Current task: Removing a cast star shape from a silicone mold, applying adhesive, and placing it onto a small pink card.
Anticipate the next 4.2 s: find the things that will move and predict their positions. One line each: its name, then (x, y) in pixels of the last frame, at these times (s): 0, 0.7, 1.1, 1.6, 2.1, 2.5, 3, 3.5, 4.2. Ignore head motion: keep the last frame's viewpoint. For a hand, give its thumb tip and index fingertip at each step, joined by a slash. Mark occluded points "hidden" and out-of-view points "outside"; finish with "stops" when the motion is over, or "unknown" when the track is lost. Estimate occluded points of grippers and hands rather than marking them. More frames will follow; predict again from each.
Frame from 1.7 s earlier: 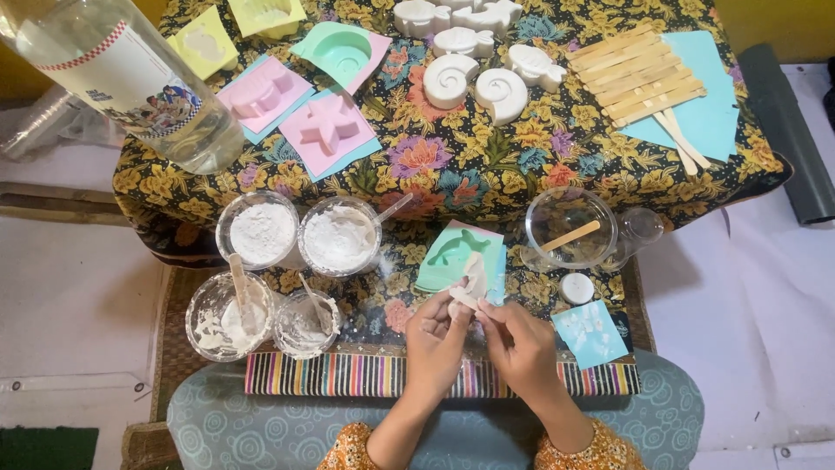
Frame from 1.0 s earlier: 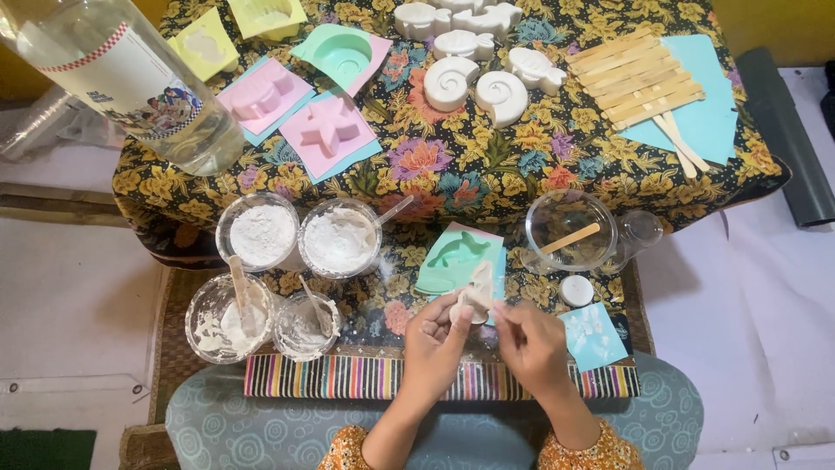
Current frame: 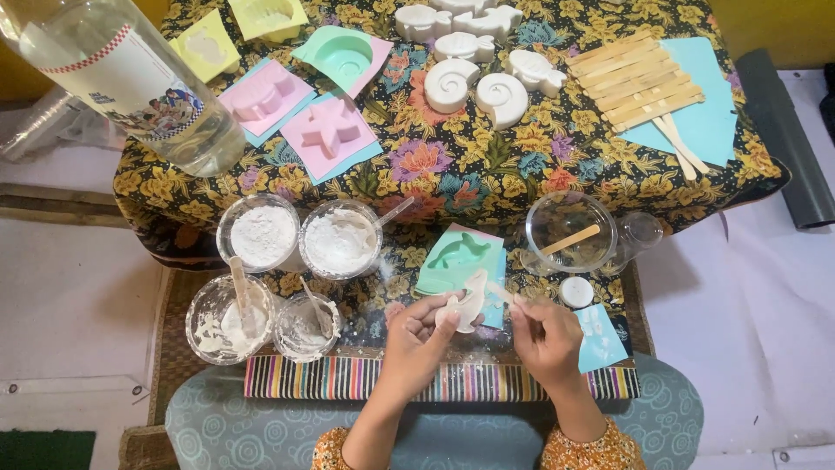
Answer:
white plaster dolphin cast: (468, 302) (467, 312) (468, 311) (475, 298) (470, 302) (469, 309) (473, 310) (472, 308) (485, 308)
plaster-tipped wooden craft stick: (505, 295) (514, 287) (518, 277) (509, 298) (510, 302) (509, 305) (512, 307) (522, 318) (541, 287)
left hand: (457, 314)/(462, 295) (461, 326)/(466, 306) (460, 325)/(467, 307) (474, 310)/(474, 295) (474, 309)/(470, 304) (459, 299)/(452, 286) (461, 292)/(463, 286) (464, 317)/(459, 280) (440, 307)/(453, 295)
right hand: (512, 311)/(520, 316) (521, 301)/(527, 302) (523, 295)/(527, 299) (483, 318)/(481, 293) (482, 319)/(481, 297) (481, 321)/(482, 293) (484, 324)/(487, 295) (482, 347)/(513, 303) (520, 303)/(506, 298)

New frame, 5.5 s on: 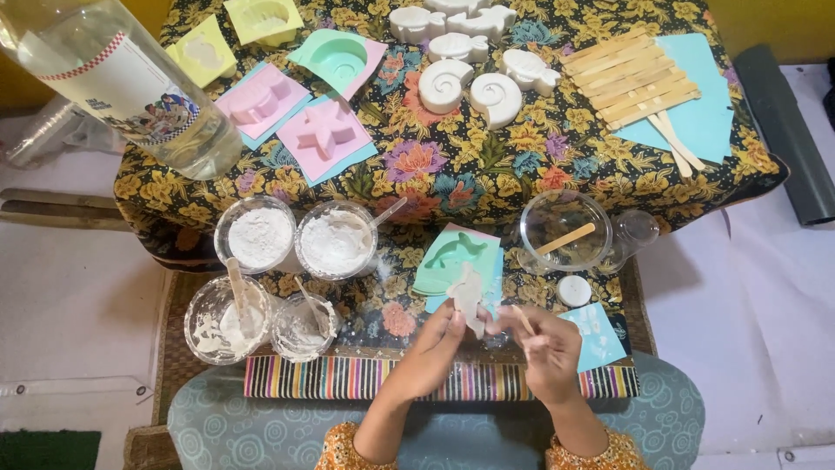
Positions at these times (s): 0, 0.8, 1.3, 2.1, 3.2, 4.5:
white plaster dolphin cast: (467, 296) (474, 307) (469, 304) (464, 312) (490, 328) (462, 270)
plaster-tipped wooden craft stick: (526, 322) (520, 281) (489, 302) (519, 279) (526, 298) (495, 315)
left hand: (463, 315)/(487, 317) (473, 319)/(498, 351) (466, 314)/(493, 341) (459, 322)/(478, 356) (477, 364)/(467, 338) (435, 300)/(449, 274)
right hand: (536, 341)/(500, 311) (526, 303)/(532, 305) (499, 320)/(507, 323) (524, 298)/(526, 294) (515, 305)/(500, 299) (502, 320)/(500, 311)

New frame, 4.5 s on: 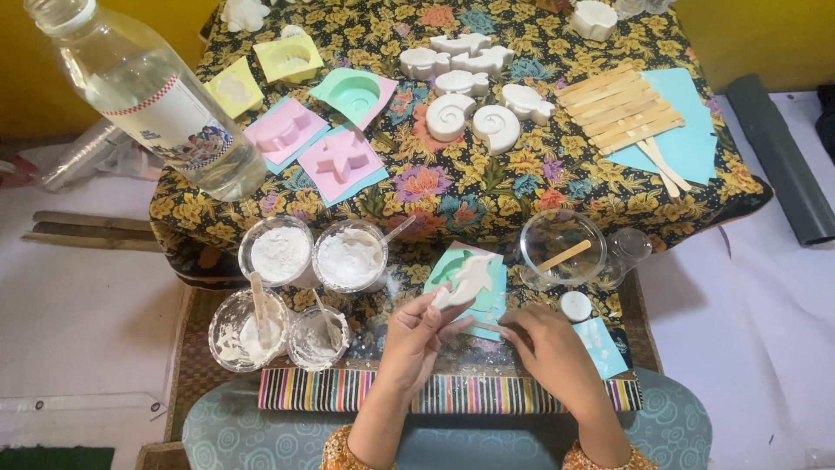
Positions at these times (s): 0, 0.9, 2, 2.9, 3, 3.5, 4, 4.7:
white plaster dolphin cast: (463, 283) (450, 222) (525, 63) stops
plaster-tipped wooden craft stick: (496, 328) (505, 324) (505, 324) (505, 324) (505, 324) (514, 307) (521, 311) (531, 317)
green dolphin mold: (459, 274) (459, 274) (459, 274) (459, 274) (459, 274) (445, 300) (470, 286) (469, 310)
left hand: (438, 310)/(451, 287) (395, 275)/(404, 228) (406, 347)/(413, 352) (419, 329)/(406, 306) (427, 313)/(412, 301) (413, 309)/(415, 314) (437, 317)/(434, 286) (432, 325)/(445, 296)
right hand: (502, 332)/(500, 323) (465, 252)/(458, 197) (523, 78)/(527, 56) (518, 347)/(505, 321) (529, 338)/(524, 311) (533, 323)/(533, 308) (501, 307)/(511, 278) (502, 328)/(493, 332)

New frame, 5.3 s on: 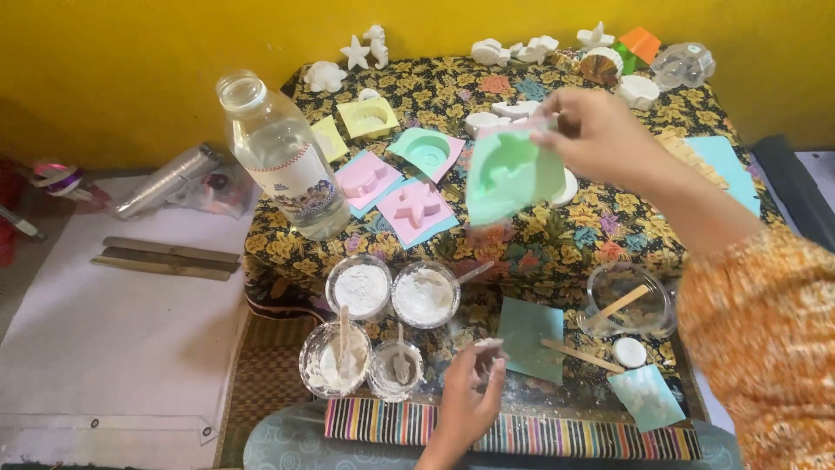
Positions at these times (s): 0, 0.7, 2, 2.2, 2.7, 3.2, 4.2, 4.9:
plaster-tipped wooden craft stick: (582, 355) hidden (545, 339) (561, 335) (562, 334) (572, 343) stops
green dolphin mold: (513, 170) (429, 111) stops
blue paper square: (531, 339) (531, 339) (535, 350) (533, 349) (534, 378) (652, 387) (628, 377) (651, 385)
left hand: (502, 361)/(507, 351) (482, 352)/(486, 362) (499, 360)/(492, 386) (497, 365)/(493, 378) (497, 384)/(484, 386) (619, 382)/(603, 365) (609, 419)/(602, 378) (626, 417)/(629, 389)
right hand: (537, 136)/(535, 134) (450, 97)/(463, 91) (576, 361)/(563, 341) (580, 359)/(578, 345) (580, 358)/(572, 339) (682, 386)/(680, 366) (649, 447)/(643, 395) (644, 428)/(642, 373)

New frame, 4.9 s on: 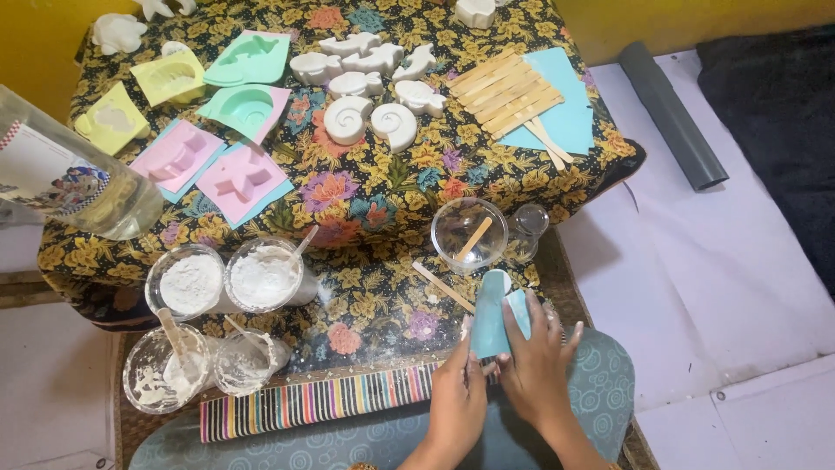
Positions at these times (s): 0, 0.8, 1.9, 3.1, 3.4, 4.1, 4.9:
blue paper square: (492, 316) (617, 182) (589, 111) (543, 124) stops
left hand: (477, 351)/(483, 322) (467, 339)/(476, 331) (566, 136)/(558, 127) (335, 355)/(341, 352) (335, 359)/(347, 352) (331, 361)/(339, 358) (333, 357)/(340, 363)
right hand: (497, 356)/(502, 302) (650, 188)/(655, 194) (616, 112)/(620, 108) (373, 307)/(355, 296) (209, 169)/(225, 185) (209, 192)/(260, 181) (221, 177)/(257, 177)

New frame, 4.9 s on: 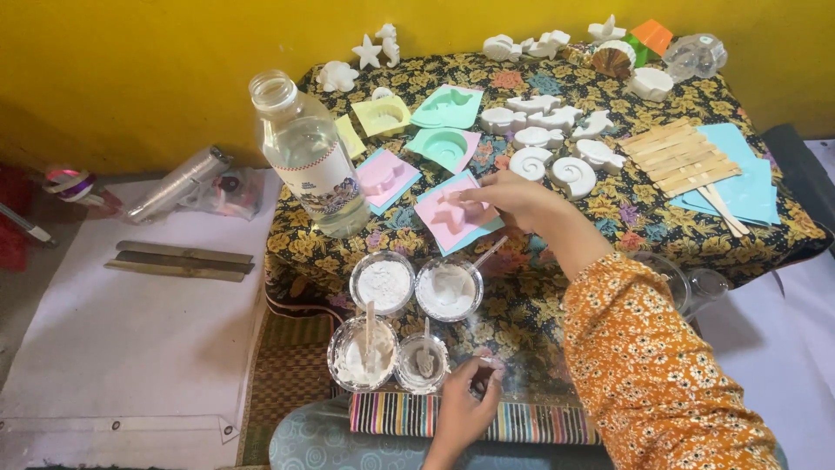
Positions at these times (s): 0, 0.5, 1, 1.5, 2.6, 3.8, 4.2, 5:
pink star mold with plaster cast: (457, 210) (566, 298) (533, 333) (568, 327) (587, 342) (551, 348) (547, 346) (539, 330)
blue paper square: (465, 227) (575, 316) (526, 303) (548, 313) (527, 334) (513, 316) stops
left hand: (501, 373)/(503, 381) (498, 364)/(510, 364) (525, 343)/(523, 328) (563, 354)/(554, 319) (512, 350)/(522, 353) (523, 347)/(524, 364) (522, 345)/(520, 359) (514, 341)/(513, 353)
right hand: (450, 197)/(466, 201) (600, 313)/(578, 253) (543, 348)/(556, 303) (563, 345)/(561, 311) (611, 347)/(583, 318) (562, 358)/(556, 330) (556, 354)/(551, 325) (572, 335)/(570, 342)

